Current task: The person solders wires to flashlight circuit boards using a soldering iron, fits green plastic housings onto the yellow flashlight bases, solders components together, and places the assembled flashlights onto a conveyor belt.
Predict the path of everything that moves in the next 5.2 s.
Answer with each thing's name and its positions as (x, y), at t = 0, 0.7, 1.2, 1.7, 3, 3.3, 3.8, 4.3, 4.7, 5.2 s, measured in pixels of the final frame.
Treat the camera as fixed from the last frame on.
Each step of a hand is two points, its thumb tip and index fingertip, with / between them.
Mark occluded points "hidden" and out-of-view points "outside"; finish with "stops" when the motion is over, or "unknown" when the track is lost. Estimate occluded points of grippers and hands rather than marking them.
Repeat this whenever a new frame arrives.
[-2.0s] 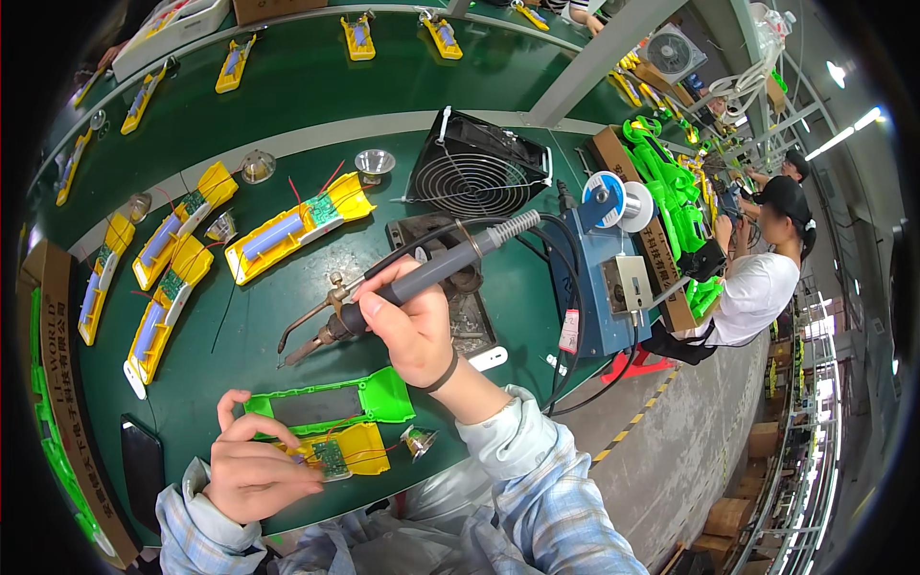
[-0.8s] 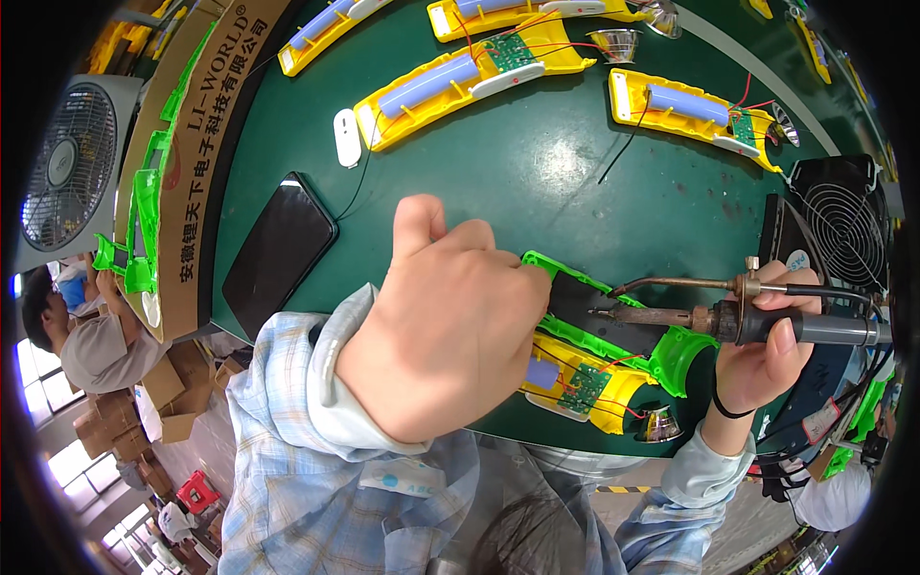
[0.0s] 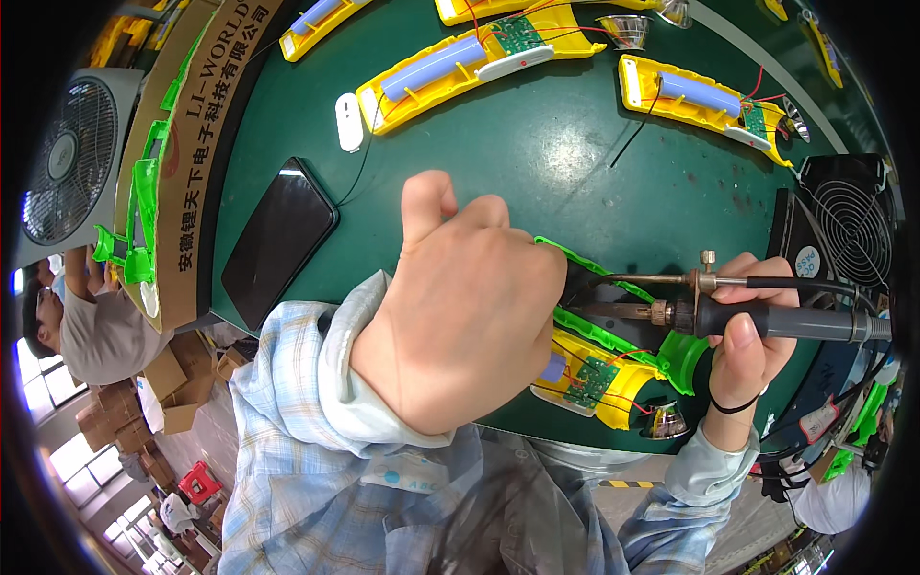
left hand: (517, 293)/(519, 302) (517, 290)/(525, 298) (520, 289)/(528, 297) (522, 285)/(527, 296) (520, 286)/(523, 293) (524, 285)/(525, 289) (521, 281)/(501, 287) (517, 311)/(482, 322) (517, 305)/(487, 314) (521, 302)/(491, 311)

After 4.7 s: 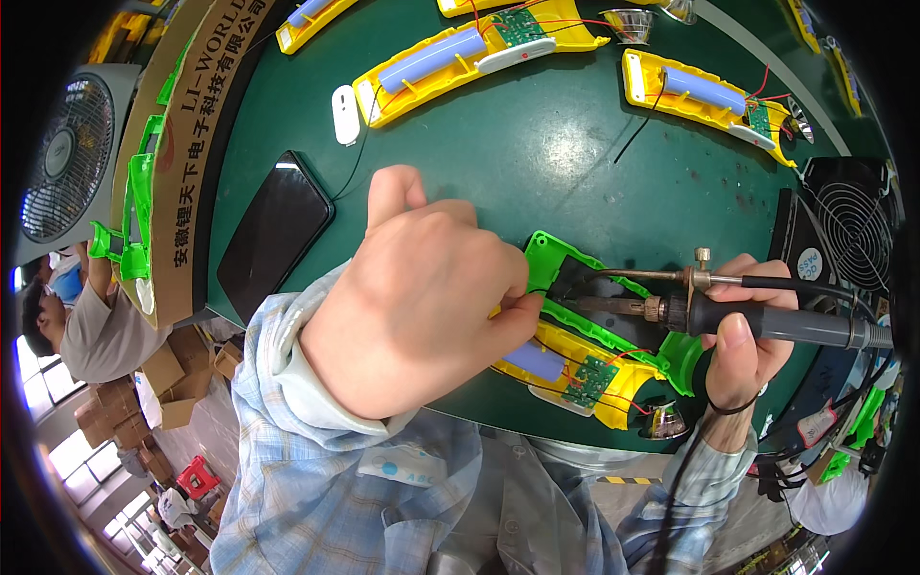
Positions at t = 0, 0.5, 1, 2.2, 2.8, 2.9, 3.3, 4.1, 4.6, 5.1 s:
grey soldering iron: (724, 318) (732, 318) (729, 319) (789, 286) (825, 267) (822, 266) (824, 263) (785, 279) stops
green flashlight housing: (607, 309) (607, 309) (607, 309) (607, 309) (631, 325) (626, 340) (602, 423) hidden outside hidden
yellow flashlight base: (568, 371) (568, 371) (568, 371) (568, 371) (568, 371) (568, 371) (570, 404) hidden outside hidden
left hand: (518, 302)/(488, 312) (523, 300)/(492, 309) (520, 300)/(489, 309) (526, 211)/(514, 222) (585, 288)/(582, 246) (577, 294)/(574, 256) (527, 403)/(563, 341) unknown
right hand: (720, 328)/(729, 292) (727, 327)/(733, 290) (729, 332)/(729, 295) (800, 281)/(789, 257) (812, 247)/(802, 236) (810, 250)/(800, 238) (814, 248)/(801, 237) (759, 269)/(754, 259) (765, 272)/(758, 257) (757, 277)/(750, 268)

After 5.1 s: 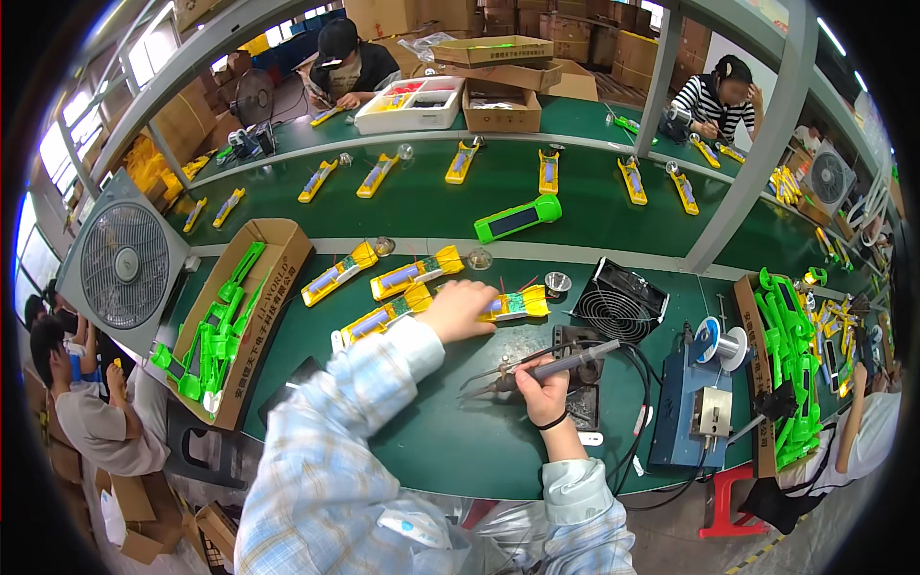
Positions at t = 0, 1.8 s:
grey soldering iron: (543, 371) (566, 364)
yellow flashlight base: (499, 306) (472, 383)
left hand: (494, 327)/(494, 294) (467, 376)/(471, 368)
right hand: (516, 376)/(517, 375) (555, 363)/(554, 358)

